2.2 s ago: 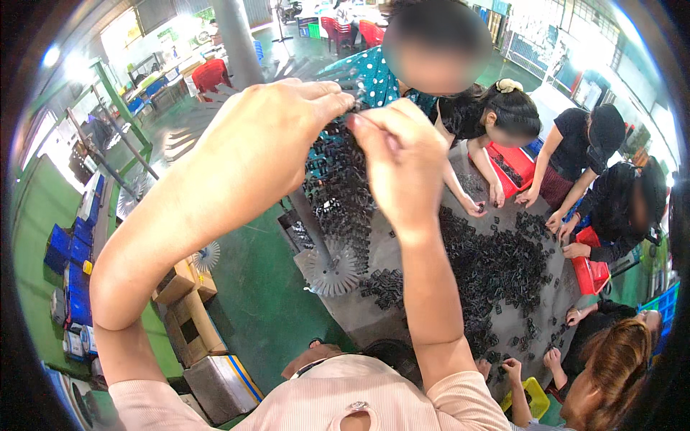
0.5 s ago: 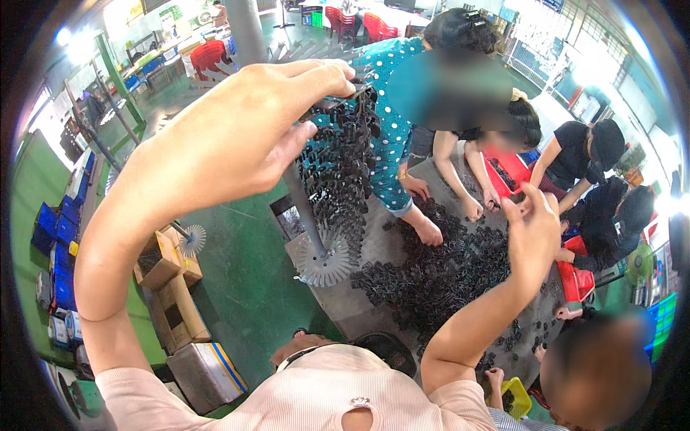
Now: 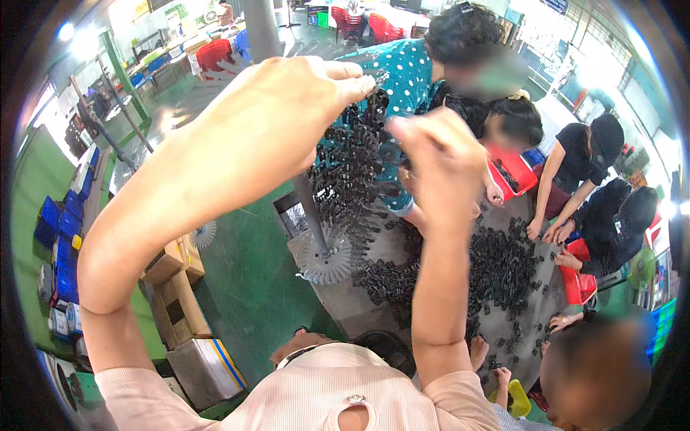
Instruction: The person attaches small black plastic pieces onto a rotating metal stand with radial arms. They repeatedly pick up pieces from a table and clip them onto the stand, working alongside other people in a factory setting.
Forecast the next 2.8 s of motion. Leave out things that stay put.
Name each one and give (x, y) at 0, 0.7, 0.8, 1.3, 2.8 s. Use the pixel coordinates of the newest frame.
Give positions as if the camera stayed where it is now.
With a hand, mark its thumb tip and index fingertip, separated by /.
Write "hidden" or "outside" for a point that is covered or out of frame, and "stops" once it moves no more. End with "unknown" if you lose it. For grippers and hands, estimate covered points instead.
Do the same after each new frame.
metal rack with two radial discs: (303, 192) (291, 182) (292, 179) (286, 184) (295, 203)
left hand: (312, 106)/(361, 82) (303, 99)/(341, 74) (300, 99)/(342, 75) (305, 113)/(345, 69) (324, 125)/(351, 103)
right hand: (405, 127)/(414, 130) (353, 105)/(363, 98) (394, 119)/(403, 115) (394, 129)/(405, 112) (452, 130)/(453, 132)

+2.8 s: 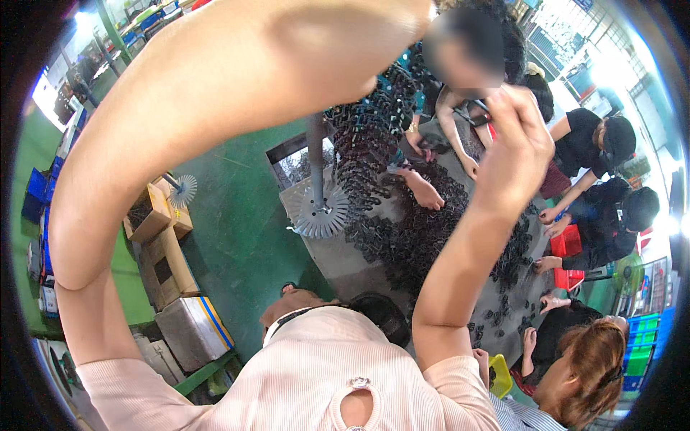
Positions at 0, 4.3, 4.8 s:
metal rack with two radial discs: (315, 135) hidden (357, 50)
right hand: (488, 86)/(487, 88) (354, 267)/(347, 251) (432, 185)/(433, 177)

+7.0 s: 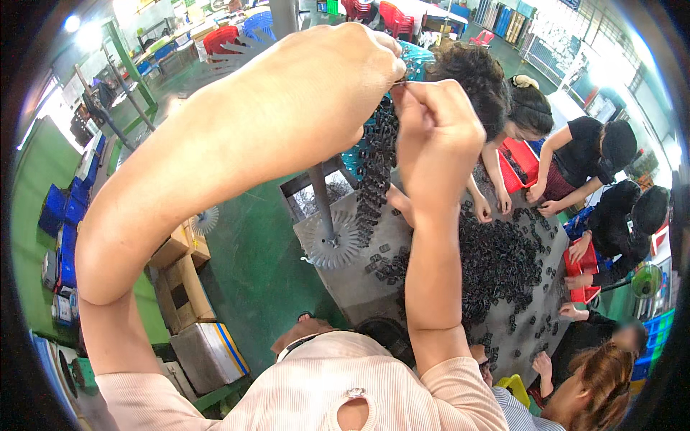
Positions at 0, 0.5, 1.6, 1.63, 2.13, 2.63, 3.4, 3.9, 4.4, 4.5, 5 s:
metal rack with two radial discs: (316, 176) (304, 174) (299, 159) (299, 160) (302, 166) (305, 187) (305, 165) (271, 150) (257, 143) (216, 120) (204, 68)
left hand: (335, 87)/(378, 65) (330, 94)/(384, 52) (325, 89)/(348, 62) (319, 87)/(347, 61) (333, 111)/(372, 52) (339, 101)/(373, 69) (328, 75)/(365, 57) unknown
right hand: (405, 95)/(408, 92) (464, 138)/(475, 124) (407, 79)/(413, 80) (427, 84)/(432, 86) (400, 98)/(407, 90) (456, 106)/(460, 108) (400, 76)/(404, 64) (430, 172)/(445, 140) (219, 89)/(227, 94) (197, 69)/(206, 74) (194, 41)/(199, 42)

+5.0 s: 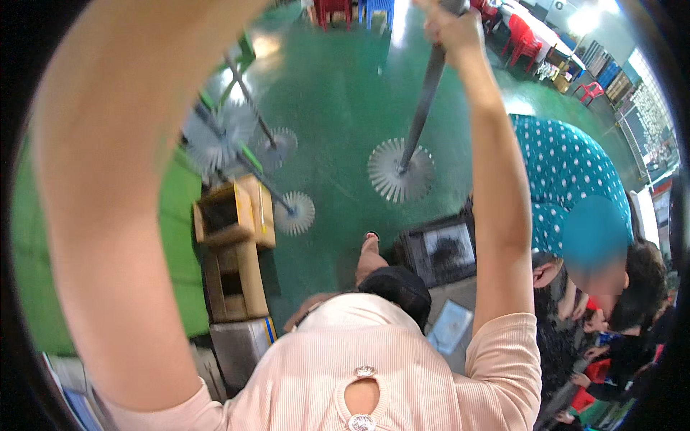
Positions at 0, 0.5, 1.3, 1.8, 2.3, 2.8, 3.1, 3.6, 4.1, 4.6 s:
metal rack with two radial discs: (434, 70) (400, 7) outside (335, 29) (372, 78) (395, 50) (396, 25) (408, 2) (418, 10) (429, 26)
metal rack with two radial discs: (224, 145) (224, 145) (224, 145) (224, 145) (202, 145) (226, 126) (315, 104) (399, 69) (431, 46) (442, 55)
metal rack with two radial discs: (239, 81) (239, 81) (239, 81) (239, 81) (239, 81) (239, 81) (239, 81) (239, 81) (239, 81) (152, 128)
left hand: outside outside outside (312, 22)/(324, 27) (355, 80)/(368, 81) (384, 51)/(389, 54) (391, 24)/(397, 27) (414, 1)/(432, 5) (433, 10)/(443, 8) (448, 32)/(460, 33)
right hand: outside/(421, 5) (381, 28)/(380, 30) (358, 47)/(353, 43) outside (165, 140)/(149, 137) (206, 100)/(184, 109) (345, 62)/(343, 64) (415, 28)/(426, 28) (412, 13)/(424, 11) (185, 13)/(154, 22)

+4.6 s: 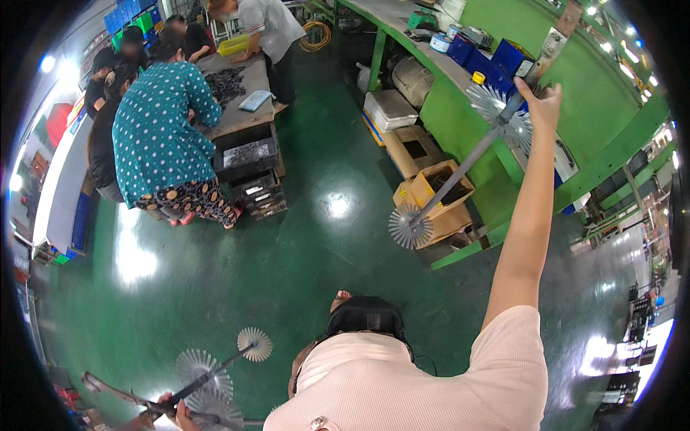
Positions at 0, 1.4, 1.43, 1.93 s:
metal rack with two radial discs: (213, 416) outside outside (500, 381)
metal rack with two radial discs: (205, 377) (291, 403) (303, 404) (495, 352)
metal rack with two radial discs: (498, 124) (588, 392) (587, 396) (580, 421)
left hand: (180, 389)/(161, 382) (264, 427)/(248, 416) (280, 430)/(265, 419) (515, 349)/(526, 336)

